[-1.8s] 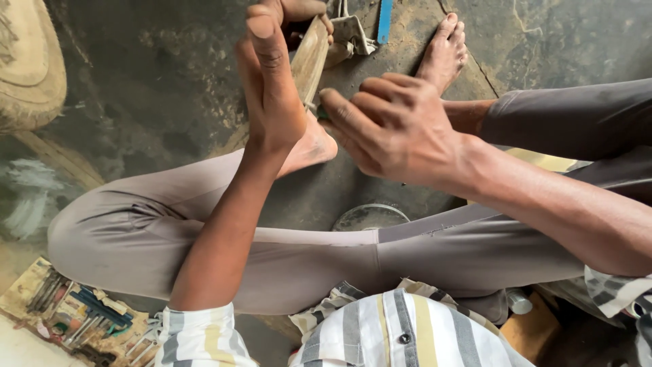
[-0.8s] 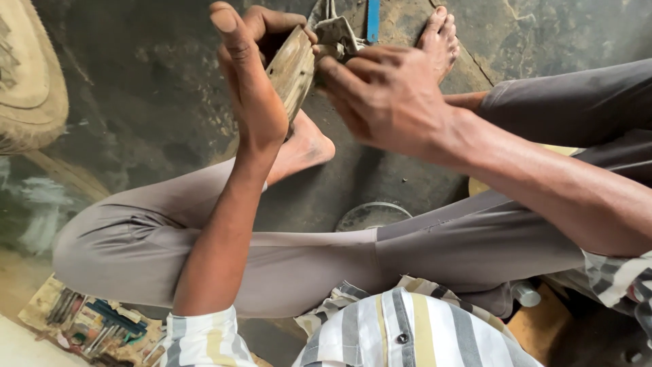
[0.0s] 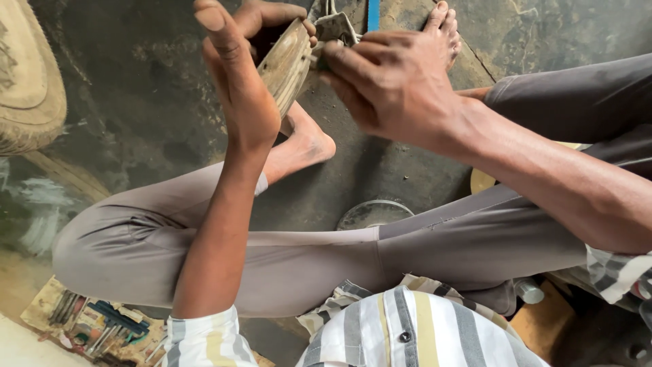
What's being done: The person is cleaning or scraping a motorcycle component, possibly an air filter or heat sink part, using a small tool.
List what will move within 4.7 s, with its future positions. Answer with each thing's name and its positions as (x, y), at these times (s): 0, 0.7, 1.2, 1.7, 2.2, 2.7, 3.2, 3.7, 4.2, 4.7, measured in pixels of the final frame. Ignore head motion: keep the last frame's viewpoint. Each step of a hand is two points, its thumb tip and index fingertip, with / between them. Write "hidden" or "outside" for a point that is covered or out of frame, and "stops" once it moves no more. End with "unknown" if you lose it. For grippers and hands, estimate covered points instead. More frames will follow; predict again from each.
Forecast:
dusty finned metal part: (286, 68) (283, 63) (281, 58) (278, 62) (263, 57) (268, 58) (253, 57) (263, 63) (271, 67) (274, 76)
green-handled screwdriver: (322, 63) (310, 81) (301, 108) (295, 118) (314, 84) (298, 91) (306, 122) (314, 84) (288, 104) hidden
left hand: (204, 30)/(300, 26) (198, 36)/(298, 22) (197, 43)/(298, 19) (198, 38)/(293, 17) (192, 33)/(236, 36) (202, 37)/(255, 47) (216, 56)/(157, 18) (190, 46)/(202, 16) (204, 33)/(234, 34) (207, 31)/(276, 41)
right hand: (329, 75)/(329, 51) (323, 92)/(322, 68) (318, 115)/(315, 87) (312, 128)/(301, 96) (313, 88)/(306, 64) (307, 103)/(296, 69) (320, 137)/(306, 110) (320, 91)/(316, 71) (311, 117)/(302, 84) (309, 116)/(305, 85)

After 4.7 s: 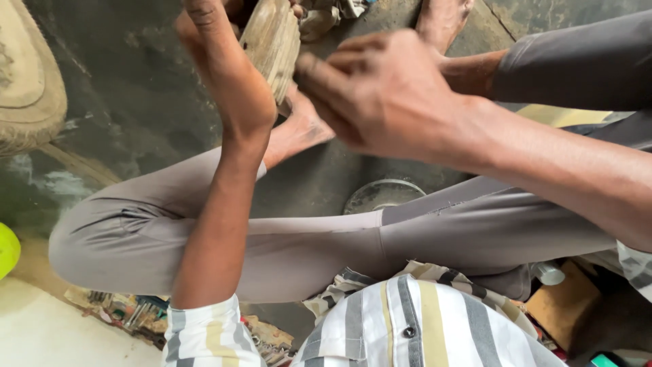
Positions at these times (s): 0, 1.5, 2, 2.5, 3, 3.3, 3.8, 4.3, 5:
dusty finned metal part: (271, 47) (307, 43) (293, 38) (301, 49) (287, 43) (284, 43) (282, 45) (279, 47) (291, 56)
green-handled screwdriver: hidden (344, 30) (327, 42) (313, 92) (318, 71) (316, 75) (311, 90) (316, 87) (316, 85)
left hand: outside/(273, 8) outside outside outside outside/(286, 2) outside/(282, 4) outside/(282, 10) outside/(276, 14) outside/(298, 16)
right hand: (313, 92)/(307, 57) (340, 53)/(356, 51) (331, 65)/(353, 58) (330, 97)/(336, 81) (328, 92)/(325, 62) (328, 94)/(323, 66) (326, 104)/(316, 76) (329, 102)/(323, 74) (323, 97)/(325, 82)

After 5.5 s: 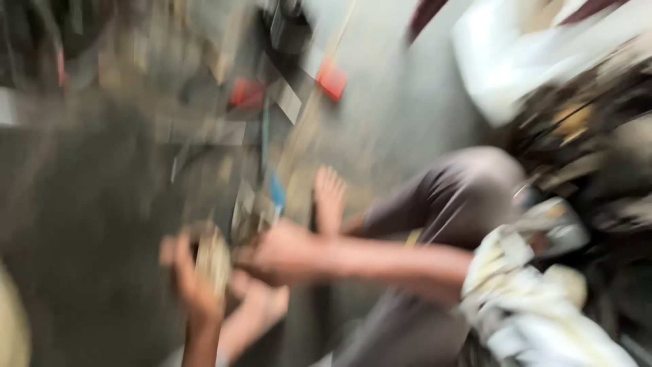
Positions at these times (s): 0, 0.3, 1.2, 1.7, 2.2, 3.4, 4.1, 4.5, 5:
dusty finned metal part: (212, 263) (227, 271) (245, 255) (229, 245) (224, 246) (209, 244) (215, 244) (203, 247) (210, 245)
green-handled screwdriver: hidden hidden hidden (277, 246) (269, 248) (265, 259) (265, 262) (266, 255) (260, 265)
left hand: (206, 250)/(186, 233) (186, 250)/(224, 245) (214, 236)/(239, 225) (189, 238)/(215, 210) (185, 235)/(226, 217) (165, 235)/(214, 215) (185, 231)/(221, 215) (165, 243)/(209, 216) (171, 237)/(215, 215)
right hand: (258, 276)/(240, 262) (266, 294)/(261, 284) (272, 275)/(275, 270) (274, 262)/(278, 253) (261, 257)/(247, 243) (257, 269)/(241, 256) (258, 268)/(243, 257) (259, 266)/(245, 255) (252, 269)/(239, 260)

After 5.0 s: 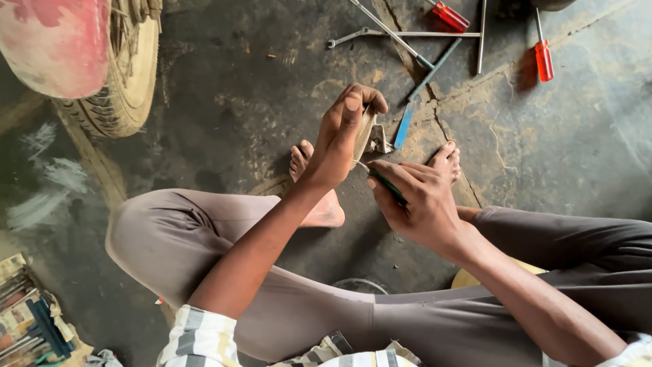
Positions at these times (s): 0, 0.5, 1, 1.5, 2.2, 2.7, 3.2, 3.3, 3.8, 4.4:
dusty finned metal part: (364, 134) (365, 133) (368, 134) (369, 138) (372, 137) (376, 138) (373, 140) stops
left hand: (352, 100)/(379, 110) (348, 101)/(381, 110) (355, 105)/(383, 111) (359, 112)/(385, 118) (364, 114)/(388, 122) (371, 117)/(394, 125) (365, 115)/(387, 125) stops
right hand: (375, 183)/(373, 166) (380, 183)/(382, 183) (377, 184)/(377, 185) (374, 184)/(377, 185) (373, 183)/(378, 187) (369, 178)/(381, 190) (373, 181)/(378, 187) (369, 179)/(378, 187) (372, 181)/(378, 186) (364, 180)/(370, 186)

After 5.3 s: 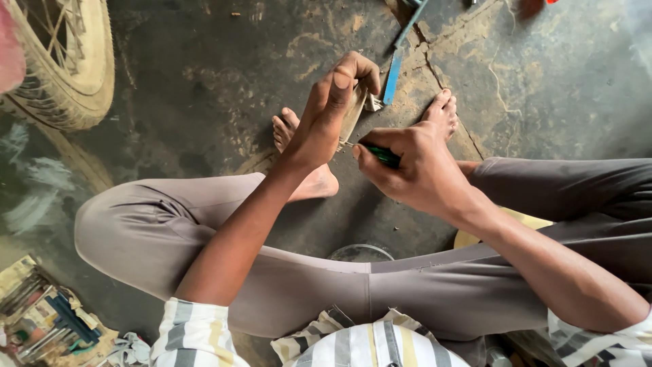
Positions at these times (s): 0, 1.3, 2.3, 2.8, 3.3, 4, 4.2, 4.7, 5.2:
green-handled screwdriver: (381, 154) (377, 155) (372, 151) (369, 146) (375, 142) (380, 149) (377, 151) (373, 144) (363, 137)
left hand: (341, 76)/(370, 90) (348, 75)/(372, 89) (328, 60)/(363, 83) (326, 56)/(363, 85) (321, 50)/(355, 86) (329, 61)/(361, 79) (338, 67)/(367, 81) (322, 52)/(343, 71) (327, 57)/(346, 74)
right hand: (361, 155)/(371, 162) (358, 152)/(369, 164) (359, 148)/(368, 150) (355, 147)/(364, 144) (358, 146)/(361, 138) (364, 152)/(372, 147) (362, 153)/(374, 154) (360, 145)/(375, 142) (362, 148)/(371, 141)

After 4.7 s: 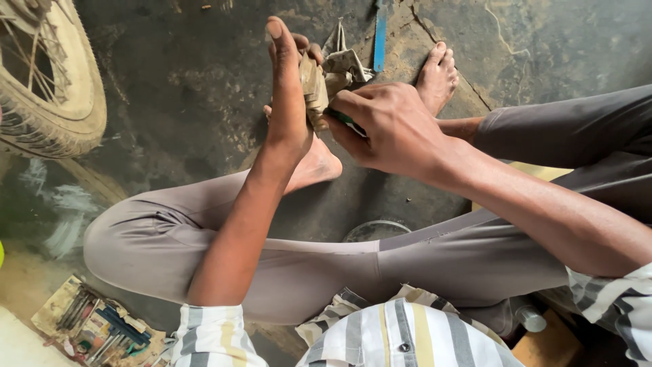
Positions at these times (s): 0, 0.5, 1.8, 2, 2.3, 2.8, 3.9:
green-handled screwdriver: (345, 120) (333, 115) (365, 95) (362, 105) (356, 114) (356, 123) (362, 111)
left hand: (270, 31)/(304, 46) (278, 35)/(312, 48) (269, 36)/(323, 40) (267, 38)/(321, 40) (272, 36)/(324, 50) (273, 38)/(320, 48) (298, 55)/(314, 37)
right hand: (332, 125)/(347, 118) (335, 127)/(343, 118) (351, 108)/(354, 95) (349, 116)/(346, 102) (345, 124)/(341, 111) (340, 128)/(341, 119) (335, 118)/(350, 127)

